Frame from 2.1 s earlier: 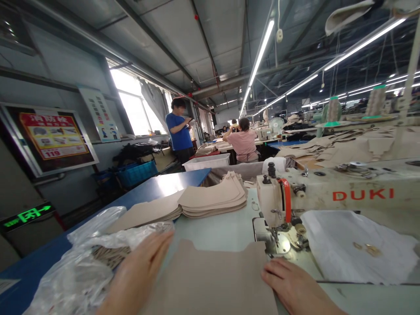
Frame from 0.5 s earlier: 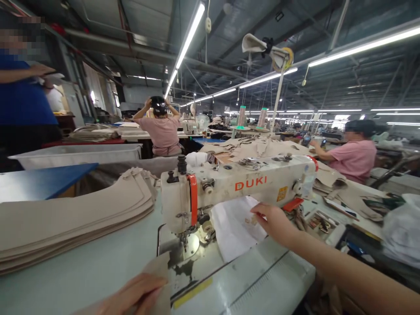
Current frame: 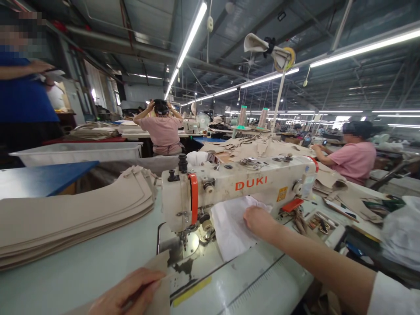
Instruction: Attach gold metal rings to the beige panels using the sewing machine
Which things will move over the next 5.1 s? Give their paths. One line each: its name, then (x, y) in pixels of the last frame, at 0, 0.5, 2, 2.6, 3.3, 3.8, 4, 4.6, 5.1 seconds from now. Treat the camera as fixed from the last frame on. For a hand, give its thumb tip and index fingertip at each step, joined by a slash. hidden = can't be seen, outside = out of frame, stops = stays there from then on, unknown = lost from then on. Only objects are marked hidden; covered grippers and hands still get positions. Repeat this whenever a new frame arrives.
gold metal ring: (244, 227) (239, 231) (160, 285) (161, 285) (156, 296) (157, 292) (158, 287) (159, 285) (164, 285)
small beige fabric strip: hidden hidden (161, 285) (154, 292) (157, 292) (159, 288) (161, 286) (163, 282) (165, 283)
right hand: (250, 219)/(247, 223) (243, 231)/(240, 235) (160, 288)/(168, 283) (158, 287)/(167, 284) (157, 307)/(162, 296) (170, 289)/(166, 298) (171, 287)/(167, 294) (173, 284)/(171, 289) (171, 288)/(170, 294)

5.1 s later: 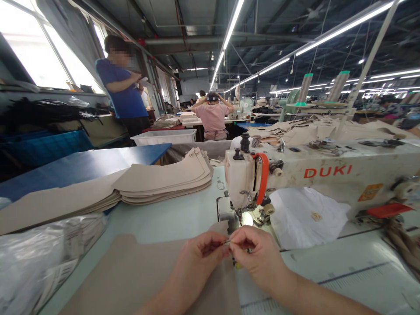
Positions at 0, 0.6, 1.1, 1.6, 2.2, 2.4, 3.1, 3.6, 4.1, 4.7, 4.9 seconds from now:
beige panel: (157, 278) (157, 278) (157, 278) (155, 291) (168, 289) (167, 291) (170, 292) (170, 286) (171, 281) stops
gold metal ring: (228, 243) (224, 245) (225, 251) (224, 250) (230, 239) hidden hidden hidden hidden hidden hidden
left hand: (230, 248)/(230, 247) (226, 247)/(225, 253) (222, 253)/(224, 255) (212, 248)/(220, 235) (225, 248)/(230, 245) (231, 242)/(233, 250) (228, 241)/(234, 250) (230, 242)/(233, 251) (234, 241)/(236, 248) stops
right hand: (234, 248)/(233, 252) (233, 247)/(229, 247) (237, 253)/(235, 258) (237, 252)/(235, 253) (236, 244)/(235, 247) (236, 242)/(236, 245) (251, 260)/(248, 263) (240, 270)/(242, 267) (240, 276)/(239, 273) (240, 278)/(240, 274) (240, 270)/(237, 266)

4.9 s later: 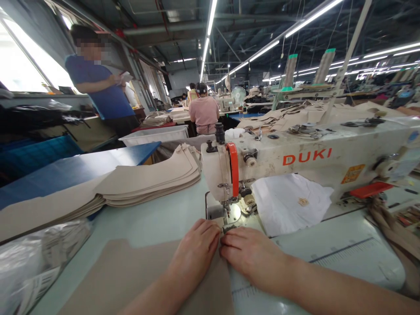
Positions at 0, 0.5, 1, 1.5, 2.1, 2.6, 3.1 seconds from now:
beige panel: (152, 282) (150, 288) (167, 263) (173, 251) (170, 257) (171, 256) (173, 250)
left hand: (222, 235)/(223, 241) (217, 240)/(225, 238) (227, 222)/(231, 222) (226, 215)/(231, 215) (226, 218)/(231, 215) stops
right hand: (226, 262)/(224, 258) (226, 255)/(224, 252) (234, 236)/(233, 234) (234, 229)/(232, 230) (234, 237)/(232, 235) (234, 240)/(234, 238) (234, 236)/(234, 235)

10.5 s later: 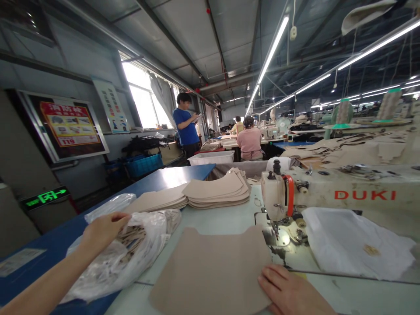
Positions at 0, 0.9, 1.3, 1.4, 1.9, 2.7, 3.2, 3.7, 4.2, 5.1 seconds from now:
beige panel: (213, 270) (219, 250) stops
gold metal ring: (371, 250) (371, 250) (371, 250) (371, 250) (371, 250) (357, 246) (346, 243) (261, 237) (263, 237) (261, 244)
small beige fabric strip: hidden (269, 256) (266, 254) (267, 252) (247, 222) (244, 221) (243, 223) (253, 228) (261, 237) (263, 247)
left hand: (128, 216)/(130, 222) (265, 253)/(257, 254) (266, 252)/(263, 254) (264, 248)/(264, 251) (245, 224)/(245, 226) (240, 222)/(241, 224) (239, 221)/(242, 226) (254, 229)/(251, 233) (261, 240)/(258, 242) (262, 242)/(264, 249)
right hand: (263, 296)/(258, 279) (273, 257)/(272, 260) (271, 249)/(272, 258) (270, 247)/(269, 256) (336, 247)/(323, 241) (372, 243)/(360, 244) (354, 248)/(349, 244) (267, 244)/(261, 232) (271, 243)/(260, 229) (267, 246)/(260, 244)

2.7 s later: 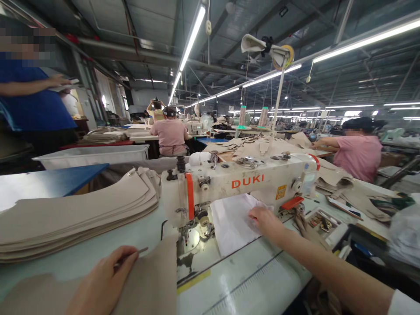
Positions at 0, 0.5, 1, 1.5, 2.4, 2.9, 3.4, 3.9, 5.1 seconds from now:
gold metal ring: (247, 227) (239, 233) (160, 268) (160, 269) (158, 279) (161, 270) (160, 271) (162, 273) (157, 282)
small beige fabric strip: (140, 251) (137, 256) (147, 261) (157, 270) (161, 281) (158, 270) (158, 272) (160, 274) (152, 288)
left hand: (133, 255)/(136, 257) (128, 258)/(134, 262) (147, 263)/(145, 270) (157, 275)/(154, 277) (158, 278)/(162, 285) (154, 274)/(152, 276) (152, 280)/(153, 288) (155, 282)/(157, 291) (160, 279)/(157, 284)
right hand: (256, 219)/(250, 223) (244, 236)/(242, 232) (167, 274)/(160, 261) (172, 269)/(156, 260) (167, 276)/(159, 278) (168, 274)/(167, 278) (168, 273)/(168, 277) (169, 276)/(166, 279) (154, 282)/(164, 280)

